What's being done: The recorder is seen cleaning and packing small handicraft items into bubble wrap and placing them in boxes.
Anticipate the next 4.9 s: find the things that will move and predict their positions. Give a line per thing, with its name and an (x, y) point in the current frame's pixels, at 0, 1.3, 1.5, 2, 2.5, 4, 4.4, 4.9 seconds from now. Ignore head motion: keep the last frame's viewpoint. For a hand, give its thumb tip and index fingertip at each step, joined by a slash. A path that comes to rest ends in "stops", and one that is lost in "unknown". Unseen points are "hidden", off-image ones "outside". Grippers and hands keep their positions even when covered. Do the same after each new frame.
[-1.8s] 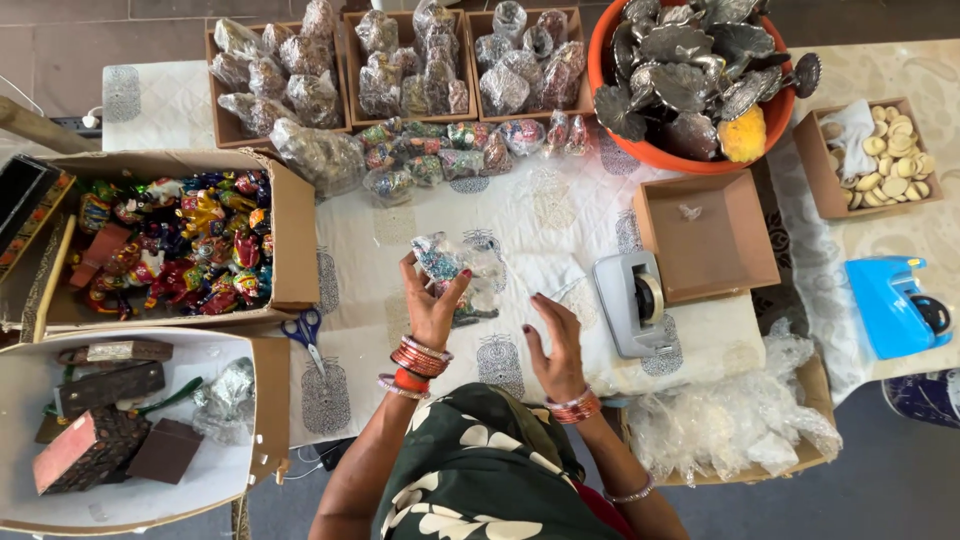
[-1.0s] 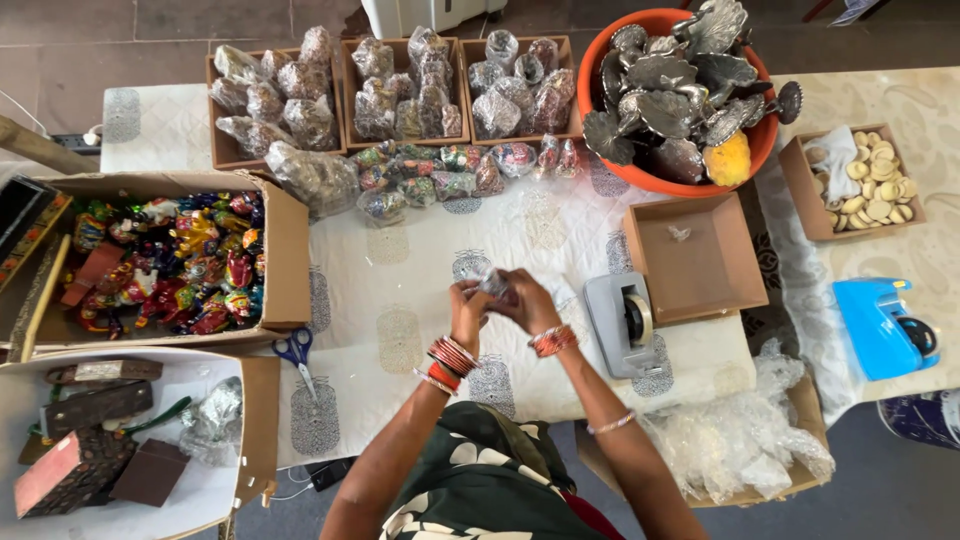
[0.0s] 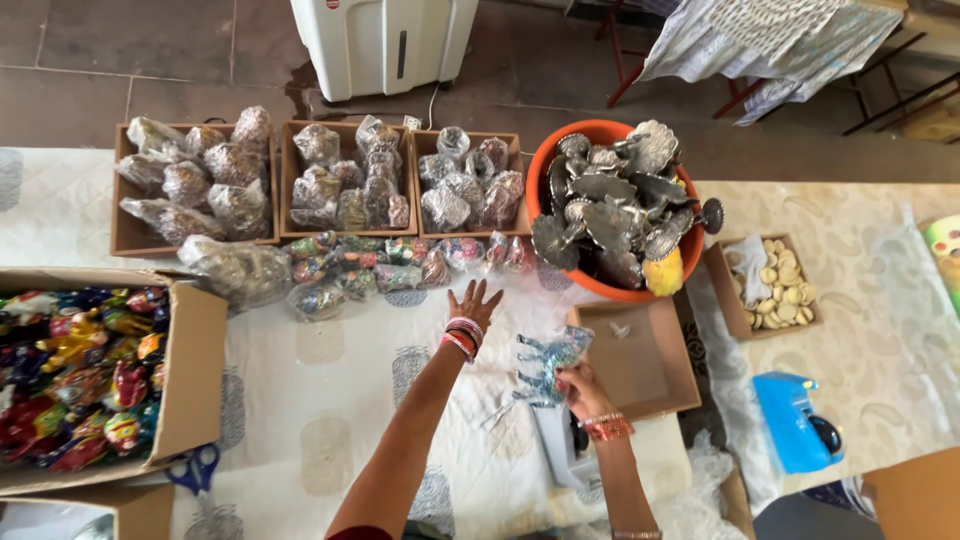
plastic-wrapped blue animal figurine: (550, 364) (472, 276) (472, 275) (482, 275) stops
white cleaning cloth: (487, 408) (487, 408) (487, 408) (487, 408) (487, 408) (494, 524) (474, 445) (487, 415)
left hand: (485, 319)/(504, 287) (374, 397)/(363, 393) (374, 396)/(364, 392) (372, 397)/(361, 392) (371, 398)/(360, 392) (334, 525)/(341, 522) (326, 429)/(341, 429) (426, 431)/(424, 406)
right hand: (561, 370)/(569, 368) (484, 299)/(472, 272) (482, 302)/(474, 261) (486, 306)/(489, 249) (483, 308)/(492, 250) (497, 498)/(493, 490) (479, 452)/(470, 430) (475, 442)/(506, 403)

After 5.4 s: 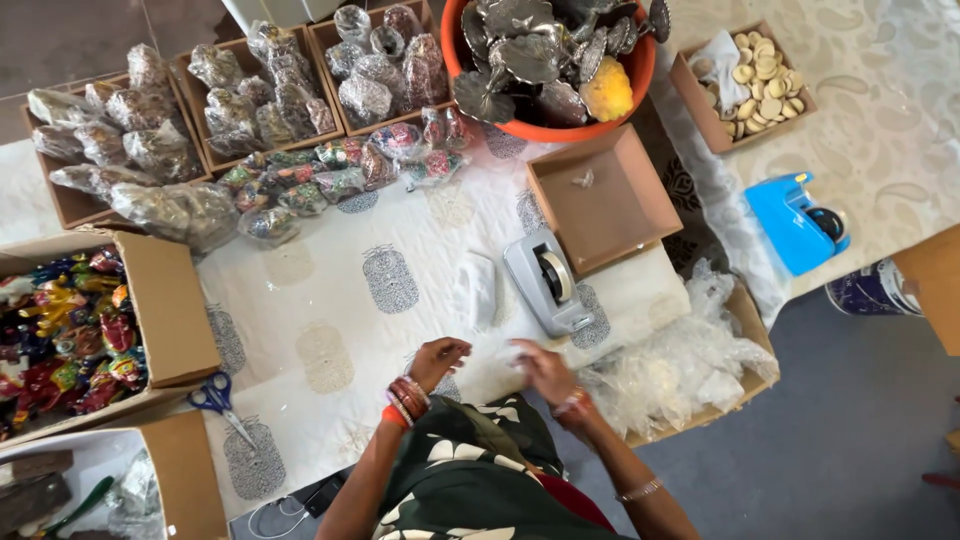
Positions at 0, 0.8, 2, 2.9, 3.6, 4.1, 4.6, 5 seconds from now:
white cleaning cloth: (475, 289) (487, 322) (456, 319) stops
left hand: (460, 350)/(467, 346) (374, 387)/(371, 378) (55, 408)/(14, 383) (60, 331)/(42, 311) (107, 337)/(90, 324) (21, 314)/outside (123, 323)/(88, 291) (61, 347)/(69, 325)
right hand: (524, 349)/(516, 336) (504, 319)/(493, 293) (477, 383)/(482, 321) (474, 384)/(477, 318) (476, 387)/(479, 323) (480, 392)/(484, 328) stops

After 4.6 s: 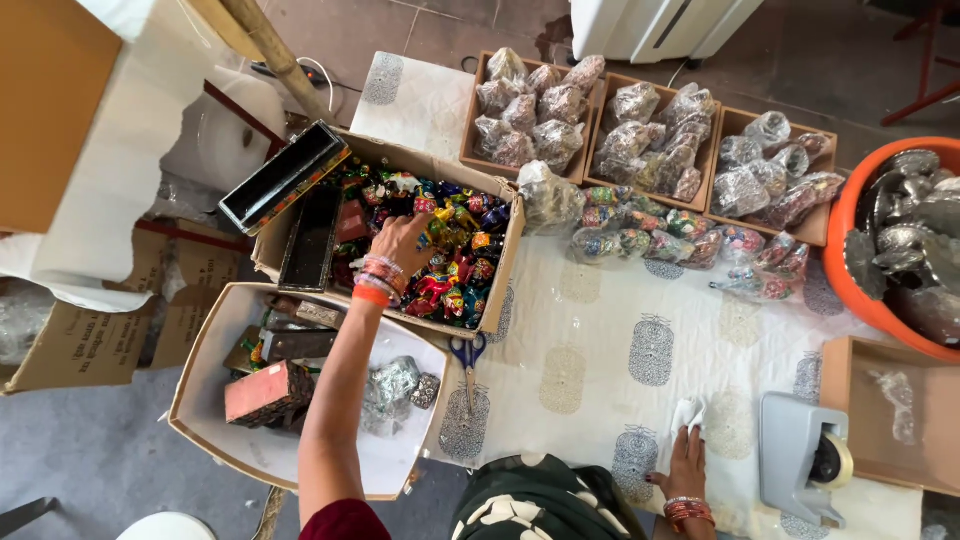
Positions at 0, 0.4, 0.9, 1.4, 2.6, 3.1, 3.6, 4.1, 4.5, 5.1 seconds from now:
green camel figurine with orange saddle: hidden hidden hidden hidden (424, 197) (524, 298) (583, 373) stops
small green painted figurine: hidden (399, 249) (453, 286) (456, 289) (456, 289) (456, 289) (456, 289) (468, 281) (479, 274) (574, 292)
left hand: (431, 253)/(425, 213) (381, 245)/(391, 229) (454, 289)/(464, 276) (373, 193)/(359, 166) (387, 190)/(407, 191) (505, 273)/(529, 287) (577, 351)/(567, 352) (464, 282)/(452, 255) (479, 299)/(470, 276) (564, 297)/(565, 277)
right hand: (646, 477)/(686, 424) (645, 473)/(685, 421) (648, 472)/(687, 420) (651, 476)/(690, 422) (649, 474)/(689, 421) (645, 465)/(687, 413) (638, 465)/(679, 414) (629, 462)/(673, 412) (624, 461)/(666, 410) (613, 457)/(658, 408)

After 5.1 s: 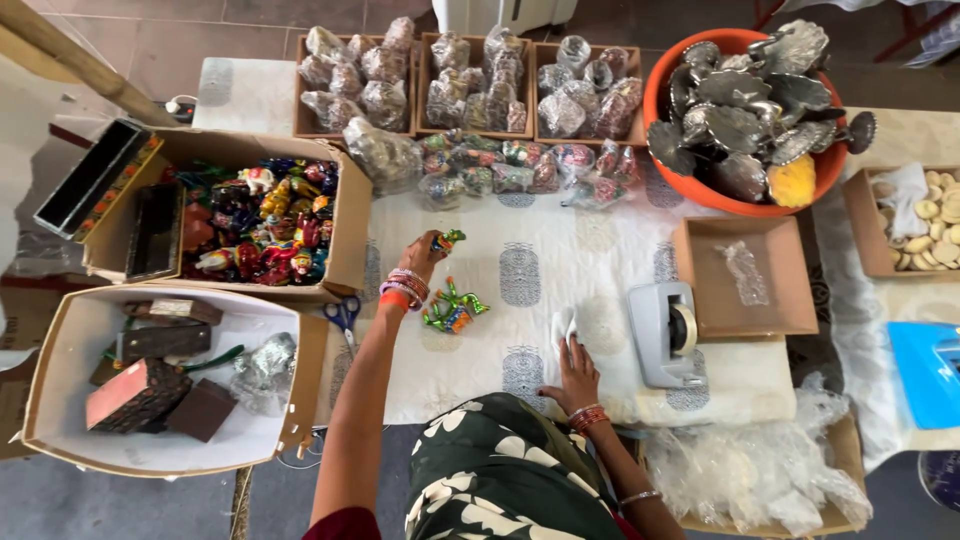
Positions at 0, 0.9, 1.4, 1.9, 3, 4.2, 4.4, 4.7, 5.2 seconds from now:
white cleaning cloth: (564, 327) (564, 327) (568, 325) (524, 296) (526, 288) (492, 306) (541, 292) (537, 302) (520, 303)
green camel figurine with orange saddle: (453, 309) (453, 309) (471, 307) (546, 290) (512, 279) (502, 263) (527, 285) (525, 280) (501, 265)
left hand: (444, 251)/(441, 232) (437, 267)/(419, 238) (480, 329)/(465, 298) (514, 339)/(522, 305) (519, 317)/(526, 288) (503, 302)/(498, 270) (526, 312)/(520, 274) (520, 305)/(518, 274) (499, 290)/(492, 261)
right hand: (534, 395)/(565, 338) (532, 388)/(563, 336) (571, 345)/(566, 323) (557, 343)/(540, 309) (550, 330)/(545, 293) (530, 338)/(517, 299) (553, 313)/(554, 269) (547, 338)/(534, 313) (530, 336)/(523, 312)

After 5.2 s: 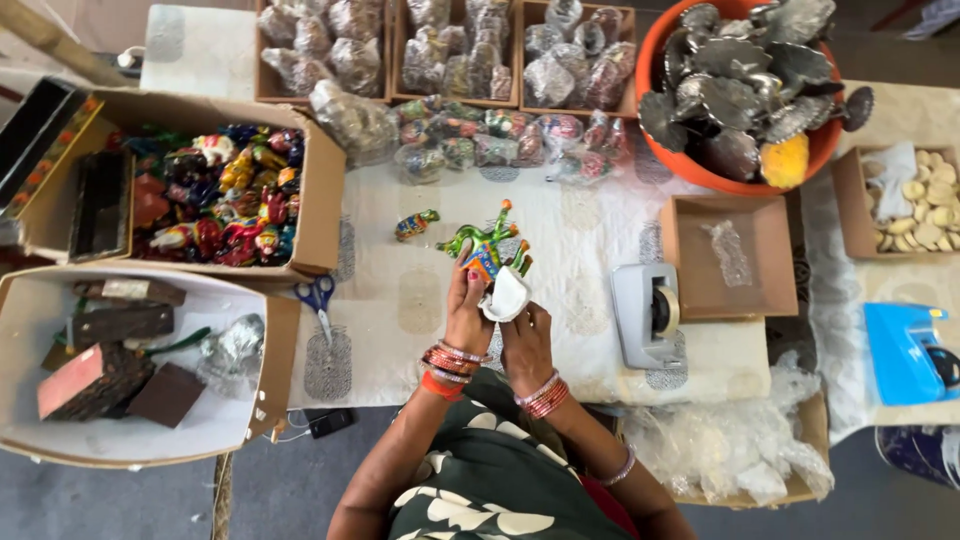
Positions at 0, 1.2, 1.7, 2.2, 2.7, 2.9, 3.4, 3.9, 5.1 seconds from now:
white cleaning cloth: (506, 294) (523, 284) (517, 290) (557, 302) (534, 312) (527, 311) (532, 295) (532, 285) (509, 312)
green camel figurine with orange saddle: (485, 251) (487, 276) (484, 274) (476, 267) (512, 282) (506, 277) (507, 275) (509, 281) (479, 290)
left hand: (482, 276)/(474, 245) (494, 302)/(477, 265) (496, 302)/(480, 267) (472, 292)/(458, 261) (503, 305)/(478, 264) (495, 300)/(476, 265) (489, 292)/(469, 253) (498, 290)/(487, 247) (455, 276)/(484, 248)
right hand: (514, 322)/(507, 298) (520, 302)/(542, 255) (521, 303)/(538, 259) (551, 323)/(553, 297) (558, 302)/(537, 286) (537, 314)/(532, 294) (536, 307)/(534, 284) (531, 315)/(525, 291) (516, 337)/(506, 309)

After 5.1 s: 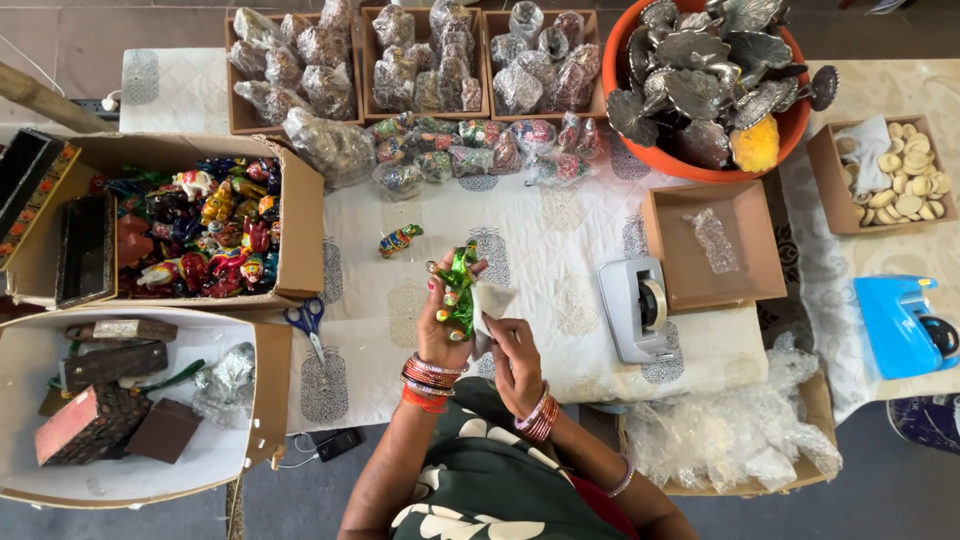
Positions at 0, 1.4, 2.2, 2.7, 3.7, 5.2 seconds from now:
white cleaning cloth: (490, 312) (502, 246) (479, 281) (486, 271) (531, 282) (500, 275)
green camel figurine with orange saddle: (458, 293) (477, 303) (452, 296) (460, 294) (472, 298) (495, 307)
left hand: (431, 281)/(459, 251) (452, 290)/(481, 273) (451, 291)/(463, 256) (452, 305)/(463, 259) (446, 317)/(466, 269) (468, 290)/(469, 280)
right hand: (500, 336)/(486, 309) (507, 276)/(496, 256) (486, 316)/(469, 289) (497, 309)/(487, 276) (541, 307)/(540, 280) (521, 320)/(515, 297)

